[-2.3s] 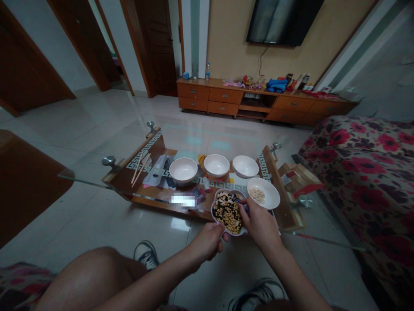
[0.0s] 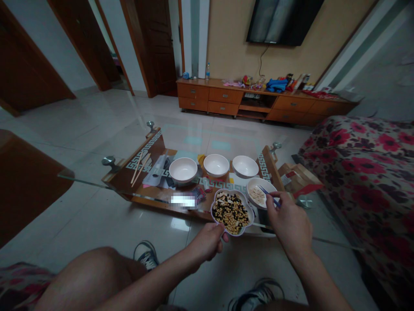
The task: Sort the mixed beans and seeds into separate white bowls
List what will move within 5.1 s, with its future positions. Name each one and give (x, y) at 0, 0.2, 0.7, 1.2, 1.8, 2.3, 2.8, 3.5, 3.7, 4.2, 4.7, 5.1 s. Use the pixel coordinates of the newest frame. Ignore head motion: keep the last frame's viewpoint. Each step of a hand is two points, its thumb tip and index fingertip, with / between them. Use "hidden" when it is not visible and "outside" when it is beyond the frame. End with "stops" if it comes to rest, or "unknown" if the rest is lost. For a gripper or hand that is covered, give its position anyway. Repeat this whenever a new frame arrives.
purple tweezers: (268, 196) (263, 199) (243, 205) (241, 206) (241, 206) (241, 204) (240, 205) (240, 203) (243, 203) (269, 198) (257, 202) (237, 207)
right hand: (269, 198)/(272, 197) (261, 199)/(263, 198) (243, 206)/(244, 207) (241, 206)/(242, 208) (240, 207)/(240, 207) (241, 206)/(240, 207) (240, 206)/(240, 207) (240, 205)/(239, 205) (243, 204)/(242, 203) (267, 198)/(268, 197) (255, 200)/(255, 199) (237, 210)/(236, 207)

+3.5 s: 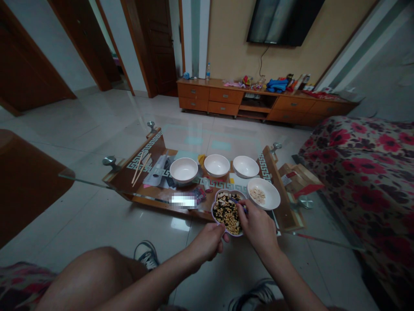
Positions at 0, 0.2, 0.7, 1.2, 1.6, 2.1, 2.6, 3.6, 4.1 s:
purple tweezers: (240, 204) (243, 204) (268, 198) (257, 202) (236, 208) (232, 210) (231, 208) (257, 195) (269, 196)
right hand: (240, 206)/(239, 206) (242, 204)/(242, 204) (267, 198)/(267, 198) (254, 201)/(255, 200) (237, 210)/(236, 208) (232, 211)/(231, 208) (232, 211)/(230, 208) (256, 199)/(256, 195) (267, 196)/(268, 194)

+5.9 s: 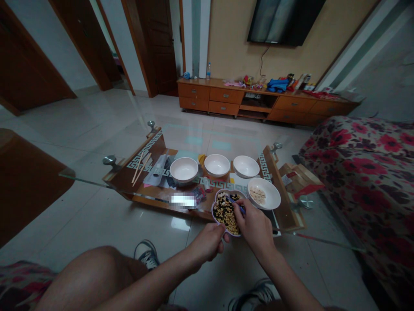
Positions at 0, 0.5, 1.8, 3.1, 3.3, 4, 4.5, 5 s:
purple tweezers: (235, 203) (237, 204) (269, 196) (232, 215) stops
right hand: (236, 204)/(237, 205) (237, 205)/(237, 204) (267, 198)/(268, 197) (231, 216)/(230, 215) stops

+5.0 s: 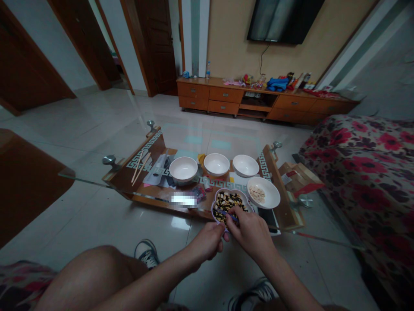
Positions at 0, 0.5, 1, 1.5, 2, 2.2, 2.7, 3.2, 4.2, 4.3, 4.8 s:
purple tweezers: (230, 215) (229, 214) (229, 213) (230, 215) (229, 213) (231, 211) (270, 196) (247, 207) (241, 206) stops
right hand: (229, 216)/(231, 217) (230, 216)/(229, 215) (230, 215)/(229, 215) (230, 215)/(231, 215) (231, 215)/(231, 216) (233, 213)/(233, 213) (270, 197)/(273, 197) (247, 207)/(248, 207) (242, 209)/(242, 208) stops

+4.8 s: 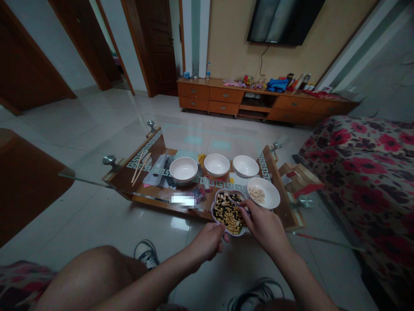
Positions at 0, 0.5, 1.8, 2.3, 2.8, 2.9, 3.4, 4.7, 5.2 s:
purple tweezers: (241, 206) (263, 196) (252, 223) (251, 212) (251, 218) (250, 218) (247, 220) (256, 205) (268, 198)
right hand: (242, 208)/(242, 208) (263, 198)/(264, 197) (250, 222)/(252, 226) (249, 211)/(250, 213) (251, 216)/(253, 219) (250, 216)/(253, 219) (248, 217)/(249, 221) (254, 204)/(255, 205) (267, 200)/(269, 200)

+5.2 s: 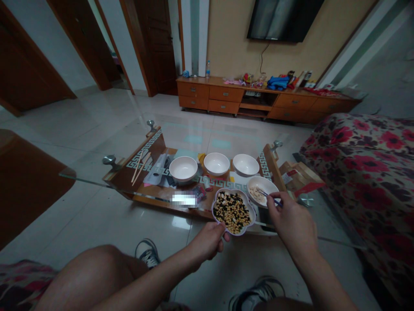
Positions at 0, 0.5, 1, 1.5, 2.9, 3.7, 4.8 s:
purple tweezers: (269, 197) (264, 198) (264, 197) (255, 193) (244, 207) (246, 222) (241, 220)
right hand: (268, 198)/(270, 198) (262, 200)/(262, 197) (264, 199)/(263, 195) (260, 199)/(256, 192) (243, 210)/(243, 216) (243, 220)/(247, 222) (241, 219)/(244, 223)

